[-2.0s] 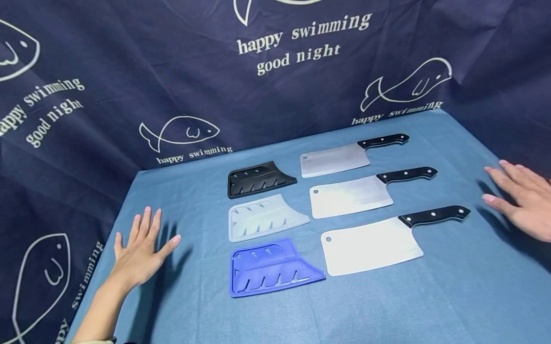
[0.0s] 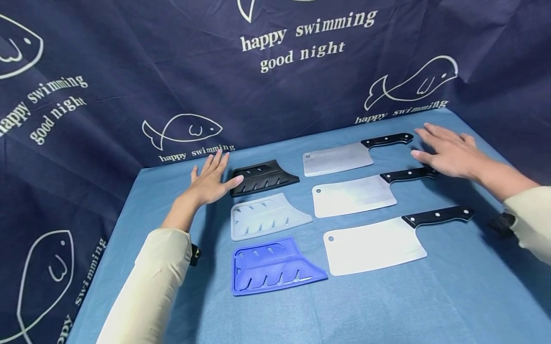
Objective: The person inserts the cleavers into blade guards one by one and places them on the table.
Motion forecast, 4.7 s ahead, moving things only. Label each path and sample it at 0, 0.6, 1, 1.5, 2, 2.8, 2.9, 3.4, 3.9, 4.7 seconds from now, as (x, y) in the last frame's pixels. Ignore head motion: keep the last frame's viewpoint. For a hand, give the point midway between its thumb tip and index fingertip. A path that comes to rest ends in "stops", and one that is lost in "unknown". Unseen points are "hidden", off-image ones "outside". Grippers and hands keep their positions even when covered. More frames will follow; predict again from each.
black blade guard: (260, 178) (260, 178) (260, 178) (260, 178) (262, 176) (262, 176) (263, 176) (264, 175) (264, 174) (266, 161)
black-handled steel cleaver: (355, 154) (355, 154) (355, 154) (355, 154) (355, 153) (354, 154) (354, 154) (356, 151) (360, 147) (369, 131)
left hand: (240, 163) (250, 163) (255, 166) unknown
right hand: (422, 137) (405, 134) (393, 134) (389, 134) (388, 138) (386, 141) (388, 141) (393, 138) (399, 134) (412, 115)

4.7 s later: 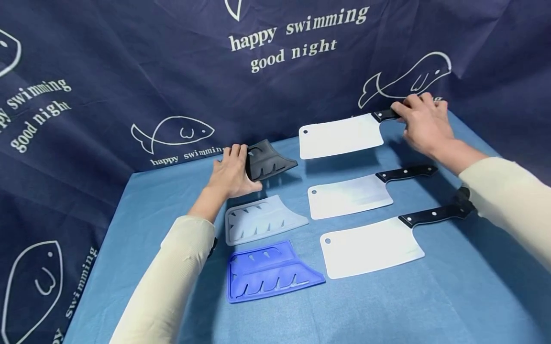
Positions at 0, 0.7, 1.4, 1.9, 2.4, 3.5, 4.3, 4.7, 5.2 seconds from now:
black blade guard: (259, 162) (254, 157) (255, 151) (256, 149) (255, 147) (266, 149) (272, 149) (272, 155) (292, 149)
black-handled steel cleaver: (363, 130) (371, 124) (377, 119) (375, 118) (373, 118) (358, 127) (346, 129) (344, 134) (319, 140)
left hand: (258, 164) (252, 158) (254, 153) (253, 151) (253, 149) (264, 152) (270, 152) (271, 158) (290, 152)
right hand: (407, 113) (418, 100) (426, 94) (423, 95) (421, 96) (407, 101) (391, 105) (391, 111) (365, 121)

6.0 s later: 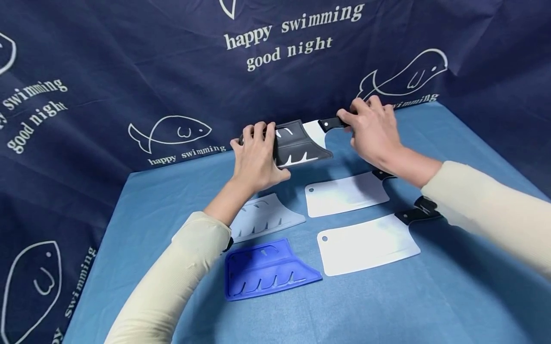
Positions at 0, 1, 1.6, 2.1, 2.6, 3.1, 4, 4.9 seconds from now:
black blade guard: (288, 144) (287, 147) (288, 150) (287, 158) (285, 163) (285, 167) (280, 169) (280, 169)
black-handled steel cleaver: (313, 135) (310, 137) (309, 141) (307, 149) (305, 154) (304, 158) stops
left hand: (287, 147) (287, 148) (289, 152) (288, 158) (286, 163) (287, 166) (282, 164) (263, 191)
right hand: (349, 119) (349, 122) (343, 126) (336, 133) (332, 140) (331, 145) (331, 142) (366, 153)

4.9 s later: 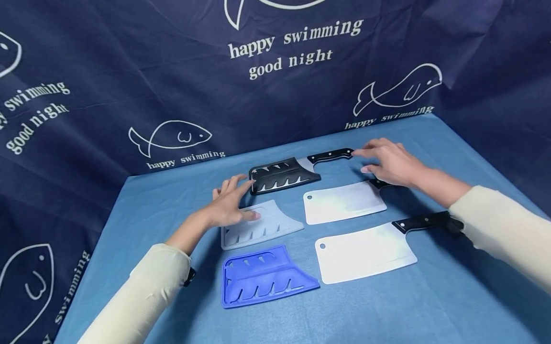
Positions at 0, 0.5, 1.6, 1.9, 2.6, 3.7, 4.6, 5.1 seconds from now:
pale translucent blade guard: (257, 226) (257, 226) (258, 223) (258, 223) (258, 222) (253, 213) (249, 199) (246, 191)
black-handled steel cleaver: (362, 198) (362, 198) (362, 197) (362, 197) (363, 196) (368, 174) (372, 164) (374, 162)
left hand: (262, 197) (258, 210) (261, 222) (262, 223) (261, 224) (253, 215) (247, 200) (244, 194)
right hand: (363, 161) (378, 174) (387, 181) (388, 182) (390, 180) (406, 160) (408, 149) (410, 145)

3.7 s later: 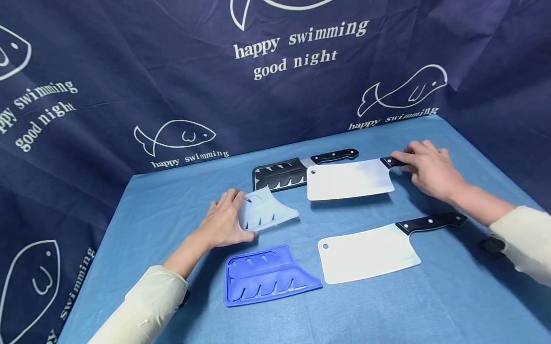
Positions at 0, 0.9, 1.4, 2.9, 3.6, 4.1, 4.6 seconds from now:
pale translucent blade guard: (257, 212) (253, 198) (250, 191) (253, 191) (262, 191) (262, 190) (282, 191)
black-handled steel cleaver: (372, 175) (376, 165) (378, 163) (372, 168) (360, 171) (340, 173) (313, 182)
left hand: (257, 214) (250, 200) (248, 193) (251, 193) (259, 193) (266, 190) (285, 190)
right hand: (410, 162) (412, 151) (414, 147) (411, 150) (402, 153) (380, 155) (350, 166)

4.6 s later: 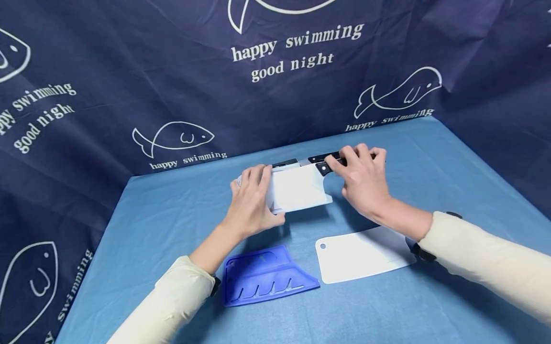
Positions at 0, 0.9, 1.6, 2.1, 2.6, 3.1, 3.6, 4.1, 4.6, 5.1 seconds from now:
pale translucent blade guard: (280, 192) (282, 195) (284, 201) (285, 205) (286, 211) stops
black-handled steel cleaver: (310, 183) (311, 185) (312, 193) (312, 198) (311, 204) stops
left hand: (282, 191) (288, 193) (291, 202) (292, 206) (292, 211) (292, 213) (288, 209) (271, 229) (268, 262) (265, 277)
right hand: (347, 167) (341, 167) (341, 175) (340, 182) (338, 189) (337, 192) (343, 187) (376, 198) (394, 208) (405, 220)

